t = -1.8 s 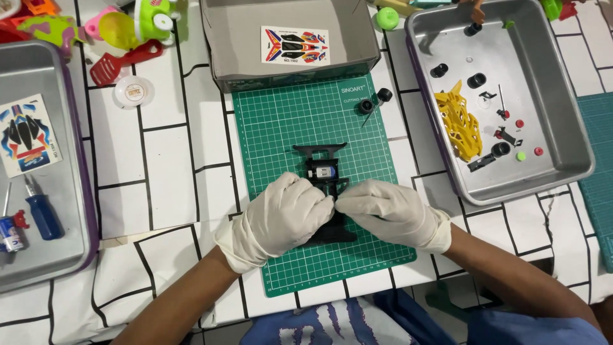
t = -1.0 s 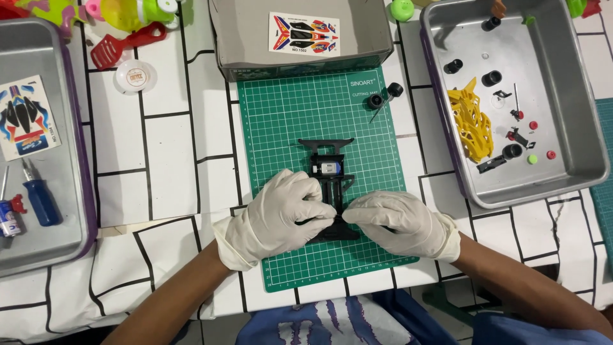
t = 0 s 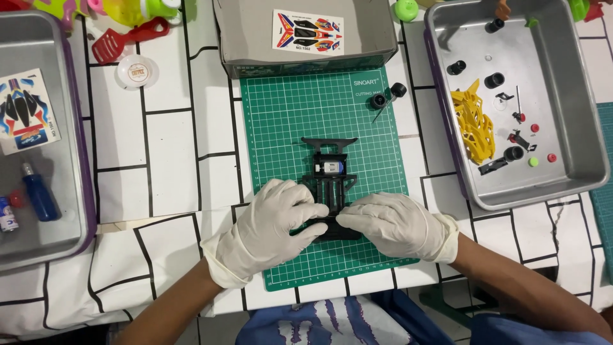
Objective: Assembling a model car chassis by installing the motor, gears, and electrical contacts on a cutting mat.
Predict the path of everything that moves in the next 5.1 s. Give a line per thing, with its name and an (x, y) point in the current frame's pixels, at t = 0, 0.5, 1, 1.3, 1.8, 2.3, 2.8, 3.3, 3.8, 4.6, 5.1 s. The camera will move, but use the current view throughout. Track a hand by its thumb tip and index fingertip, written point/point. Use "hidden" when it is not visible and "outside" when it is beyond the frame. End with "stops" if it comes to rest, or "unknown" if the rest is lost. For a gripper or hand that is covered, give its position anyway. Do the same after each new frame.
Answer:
blue and white AA battery: (7, 214) (7, 214) (7, 214) (7, 214) (7, 214) (1, 205) hidden hidden hidden (295, 132) (307, 176)
blue and white AA battery: hidden hidden hidden hidden outside outside outside outside (155, 174) (367, 175) (338, 194)
left hand: (328, 223)/(322, 218) (331, 224)/(322, 219) (330, 226)/(322, 218) (329, 222)/(323, 215) (214, 182)/(206, 169) (13, 210)/(2, 217) outside outside (175, 173)/(157, 161) (294, 141)/(308, 134) (333, 244)/(307, 161)
right hand: (357, 220)/(335, 213) (354, 216)/(336, 207) (363, 210)/(344, 211) (363, 208)/(343, 209) (419, 172)/(408, 141) (415, 164)/(404, 142) (411, 166)/(397, 145) (409, 169)/(395, 149) (403, 177)/(394, 161) (371, 165)/(372, 142) (339, 182)/(339, 176)

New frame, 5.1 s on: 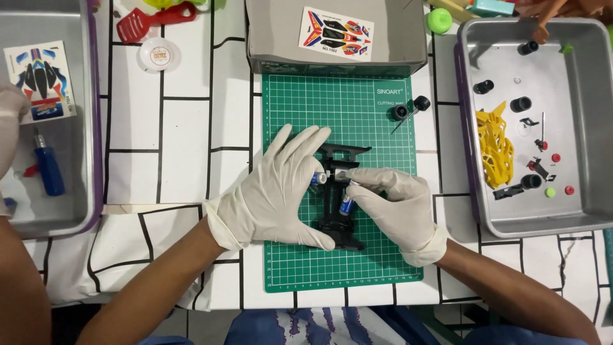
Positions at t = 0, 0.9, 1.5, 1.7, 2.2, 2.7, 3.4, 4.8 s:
blue and white AA battery: (317, 178) (320, 178) (321, 179) (321, 179) (357, 197) (346, 199) (342, 203) (331, 207)
left hand: (337, 251)/(319, 163) (332, 253)/(314, 164) (331, 255)/(316, 166) (332, 255)/(312, 169) (348, 182)/(356, 171) (323, 173)/(328, 133) (320, 174)/(323, 145) (334, 172)/(322, 158)
right hand: (350, 188)/(351, 183) (346, 204)/(345, 190) (345, 201)/(347, 187) (370, 190)/(356, 188) (372, 211)/(378, 186) (358, 204)/(364, 195) (356, 207)/(356, 222) (325, 218)/(315, 210)

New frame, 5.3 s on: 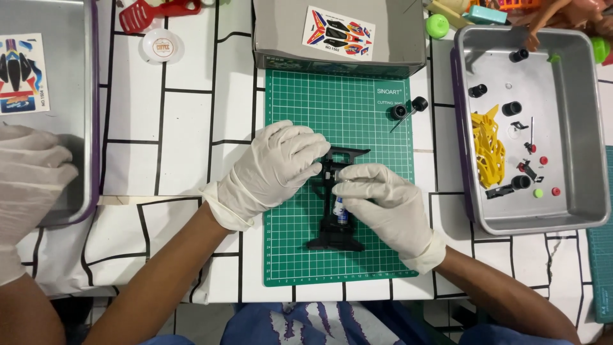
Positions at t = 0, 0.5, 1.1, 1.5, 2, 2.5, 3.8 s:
black model car chassis with motor: (337, 198) (338, 199) (344, 193) (333, 197) (331, 201) (347, 186) (345, 187)
blue and white AA battery: (339, 206) (335, 214) (341, 201) (344, 201) (343, 195) (354, 181) (354, 182)
blue and white AA battery: hidden hidden (352, 203) (339, 188) (334, 186) (339, 179) (339, 183)
left hand: (334, 171)/(317, 167) (335, 172)/(314, 162) (325, 166)/(311, 152) (321, 216)/(273, 226) (352, 197)/(349, 165) (346, 157)/(343, 159) (336, 156)/(340, 162)
right hand: (341, 200)/(337, 195) (330, 231)/(323, 210) (345, 215)/(340, 197) (367, 213)/(384, 159) (372, 185)/(373, 168) (378, 166)/(392, 143) (357, 178)/(356, 156)

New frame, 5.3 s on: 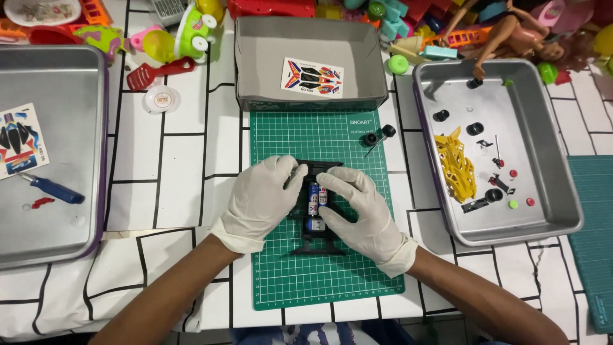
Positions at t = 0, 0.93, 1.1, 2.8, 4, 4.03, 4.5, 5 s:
black wheel: (370, 140) (370, 140) (370, 140) (370, 140) (333, 151) (332, 153) (327, 156) (325, 153)
black wheel on a metal axle: (388, 131) (388, 131) (388, 131) (385, 130) (375, 164) (373, 165) (368, 177) (367, 178)
left hand: (305, 171)/(294, 176) (323, 222)/(318, 174) (327, 218)/(319, 194) unknown
right hand: (323, 206)/(319, 173) (310, 201)/(307, 189) (316, 208)/(315, 202) (387, 147)/(382, 119) (370, 165)/(381, 149) (368, 164)/(379, 149) (355, 169)/(368, 158) (353, 173)/(368, 166)

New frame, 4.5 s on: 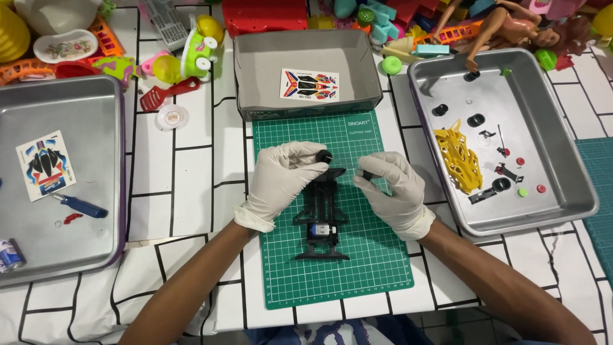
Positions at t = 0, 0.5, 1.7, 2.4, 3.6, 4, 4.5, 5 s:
black model car chassis with motor: (321, 214) (321, 214) (331, 211) (311, 189) (318, 195) (309, 193) (312, 192) (307, 194)
black wheel: (324, 157) (321, 154) (271, 154) stops
black wheel on a metal axle: (367, 174) (365, 176) (401, 145) (372, 189) (356, 184) (343, 219) (339, 219) (333, 217)
small green gear: (523, 193) (523, 193) (523, 193) (523, 193) (523, 193) (471, 189) (403, 185) (332, 181)
left hand: (329, 168)/(323, 145) (318, 157)/(319, 146) (316, 220)/(337, 192) (328, 203)/(291, 172) (331, 209)/(297, 178) (312, 219)/(311, 168) (342, 224)/(317, 171) (343, 221)/(319, 169)
right hand: (352, 168)/(363, 156) (350, 172)/(363, 164) (390, 147)/(400, 132) (362, 191)/(364, 179) (369, 199)/(374, 162) (528, 200)/(526, 200) (507, 165)/(507, 164) (338, 177)/(333, 178)

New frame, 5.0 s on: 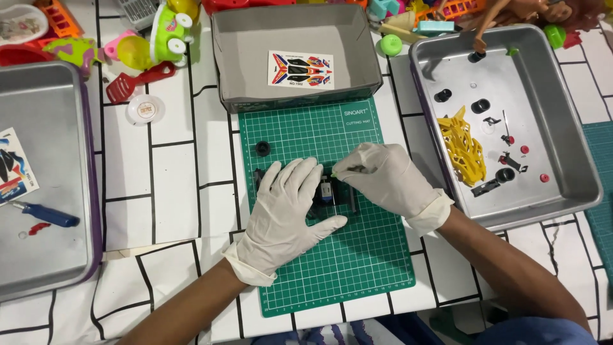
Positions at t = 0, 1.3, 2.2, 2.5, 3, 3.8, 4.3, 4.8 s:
black model car chassis with motor: (306, 194) (310, 196) (312, 193) (312, 194) (311, 195) (318, 186) stops
black wheel on a metal axle: (337, 219) (339, 222) (342, 221) (343, 220) (345, 220) (357, 202) (360, 193) (359, 196)
left hand: (346, 221)/(318, 164) (339, 176)/(342, 172) (333, 176)/(333, 177) (333, 177)/(333, 178) (333, 179)/(332, 179) (344, 217)/(332, 162) (338, 206)/(326, 162) (338, 209)/(331, 155)
right hand: (340, 173)/(334, 173) (339, 227)/(334, 210) (345, 224)/(341, 212) (345, 225)/(341, 212) (343, 223)/(344, 213) (359, 203)/(359, 199) (356, 197)/(362, 185) (353, 196)/(357, 189)

